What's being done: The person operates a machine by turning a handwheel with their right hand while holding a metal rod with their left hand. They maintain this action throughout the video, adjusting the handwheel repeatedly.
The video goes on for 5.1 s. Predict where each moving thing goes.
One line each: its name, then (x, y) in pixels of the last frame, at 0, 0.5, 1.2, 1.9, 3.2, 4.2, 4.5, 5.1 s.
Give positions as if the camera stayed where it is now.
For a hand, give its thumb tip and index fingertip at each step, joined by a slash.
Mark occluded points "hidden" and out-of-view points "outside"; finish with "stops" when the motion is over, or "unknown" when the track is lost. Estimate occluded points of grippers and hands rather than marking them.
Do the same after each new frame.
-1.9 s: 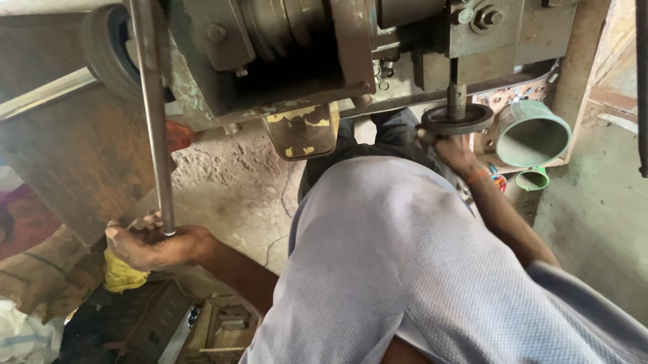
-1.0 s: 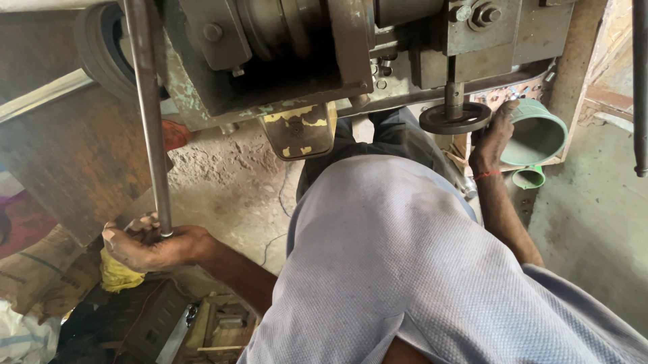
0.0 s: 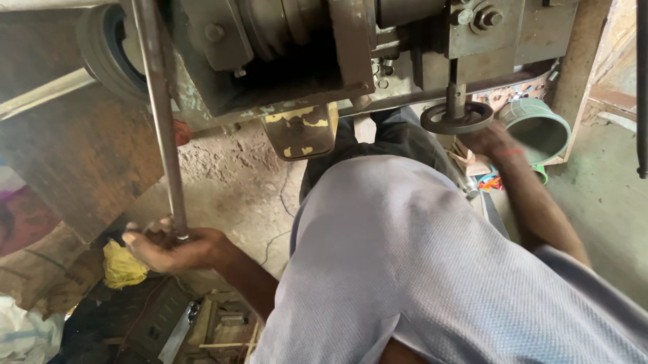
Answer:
left hand: (161, 228)/(137, 239) (111, 237)/(115, 220) (113, 240)/(117, 217) (114, 238)/(120, 216) (123, 234)/(106, 224) (110, 238)/(119, 218) (111, 237)/(120, 218) (125, 254)/(118, 227)
right hand: (457, 127)/(454, 126) (473, 131)/(466, 128) (523, 104)/(489, 110) (446, 132)/(439, 139) (438, 131)/(442, 121) (522, 98)/(497, 122) (470, 121)/(455, 133) (429, 140)/(430, 138)

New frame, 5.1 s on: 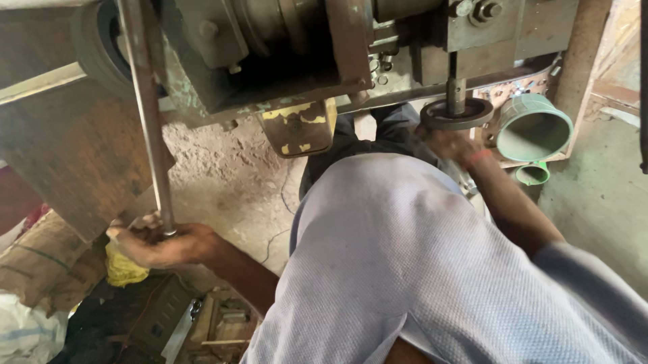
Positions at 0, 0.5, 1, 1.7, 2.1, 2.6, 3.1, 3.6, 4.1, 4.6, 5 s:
left hand: (124, 251)/(117, 224) (110, 237)/(117, 216) (106, 236)/(118, 217) (111, 237)/(123, 217) (112, 237)/(124, 217) (116, 240)/(119, 219) (109, 242)/(116, 219) (106, 235)/(121, 217) (111, 236)/(119, 214) stops
right hand: (430, 137)/(432, 135) (452, 142)/(447, 136) (491, 109)/(469, 118) (524, 95)/(480, 109) (436, 131)/(437, 127) (440, 139)/(435, 136) (448, 140)/(441, 134) (492, 109)/(467, 115) (526, 98)/(482, 106) (459, 124)/(456, 131) (471, 141)/(457, 137)

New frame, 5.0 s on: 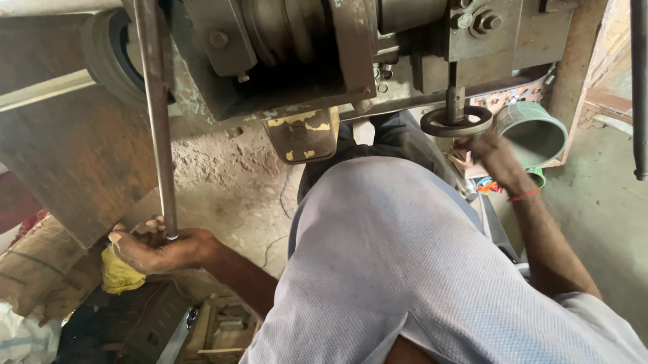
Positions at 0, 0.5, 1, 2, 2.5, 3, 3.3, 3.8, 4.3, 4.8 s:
left hand: (115, 242)/(122, 220) (132, 237)/(105, 237) (149, 224)/(123, 234) (149, 233)/(123, 234) (119, 243)/(125, 217) (138, 243)/(146, 222) (112, 239)/(120, 222) (111, 240)/(123, 222) (125, 244)/(120, 221) (115, 240)/(127, 223)
right hand: (467, 147)/(453, 144) (429, 144)/(426, 136) (431, 143)/(429, 142) (519, 102)/(491, 122) (458, 118)/(457, 114) (462, 131)/(461, 126) (451, 147)/(441, 149) (491, 118)/(461, 122) (520, 105)/(496, 128) (436, 138)/(439, 127)

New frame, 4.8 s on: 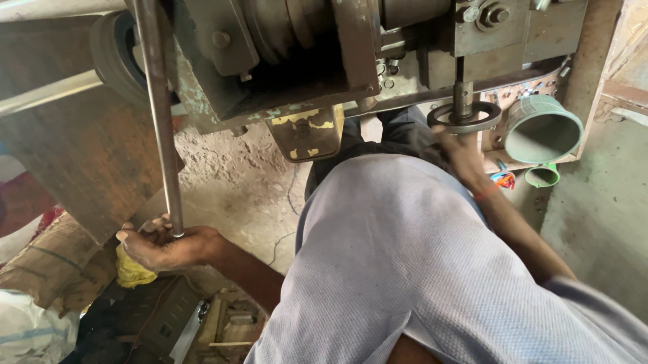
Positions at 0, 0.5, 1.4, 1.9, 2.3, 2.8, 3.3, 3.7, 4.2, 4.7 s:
left hand: (122, 238)/(134, 222) (150, 227)/(127, 230) (119, 242)/(125, 220) (118, 240)/(128, 217) (126, 246)/(127, 218) (135, 243)/(123, 223) (133, 244)/(146, 225) (117, 241)/(135, 224) (141, 229)/(115, 231) (121, 241)/(139, 220)
right hand: (442, 134)/(446, 123) (439, 144)/(437, 143) (448, 134)/(444, 139) (527, 97)/(498, 118) (524, 94)/(484, 113) (482, 125)/(475, 125) (466, 128)/(465, 118) (473, 123)/(469, 116) (520, 105)/(481, 111) (529, 100)/(483, 110)

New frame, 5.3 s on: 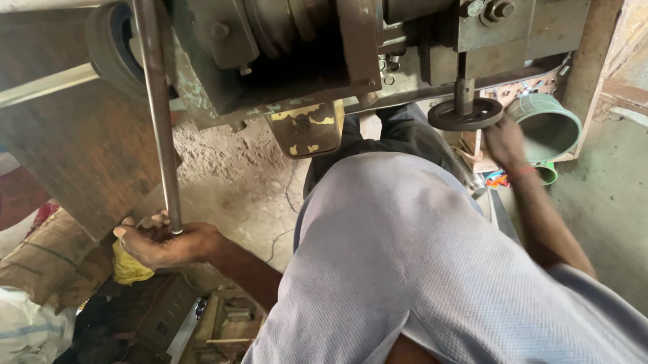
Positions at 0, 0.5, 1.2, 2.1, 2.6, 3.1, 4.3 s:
left hand: (129, 237)/(120, 217) (173, 222)/(149, 230) (116, 236)/(132, 216) (133, 239)/(116, 218) (136, 232)/(119, 219) (168, 223)/(144, 231) (115, 235)/(132, 214)
right hand: (474, 123)/(471, 118) (472, 121)/(472, 110) (465, 122)/(459, 132) (529, 97)/(498, 126) (490, 124)/(484, 120) (463, 125)/(460, 117) (526, 97)/(484, 105)

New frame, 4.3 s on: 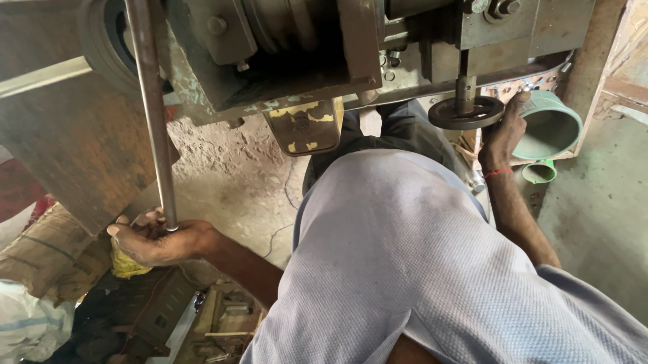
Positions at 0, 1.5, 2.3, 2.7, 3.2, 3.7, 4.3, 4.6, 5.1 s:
left hand: (111, 236)/(129, 214) (119, 245)/(122, 218) (139, 218)/(109, 228) (114, 237)/(128, 213) (142, 227)/(117, 225) (124, 239)/(124, 215) (115, 238)/(124, 214) (129, 225)/(102, 223) (120, 235)/(119, 214)
right hand: (527, 96)/(484, 103) (440, 128)/(438, 119) (523, 101)/(485, 109) (529, 97)/(496, 116) (442, 124)/(440, 123) (437, 141)/(435, 136) (472, 137)/(459, 137) (444, 134)/(442, 136) (531, 97)/(500, 119)

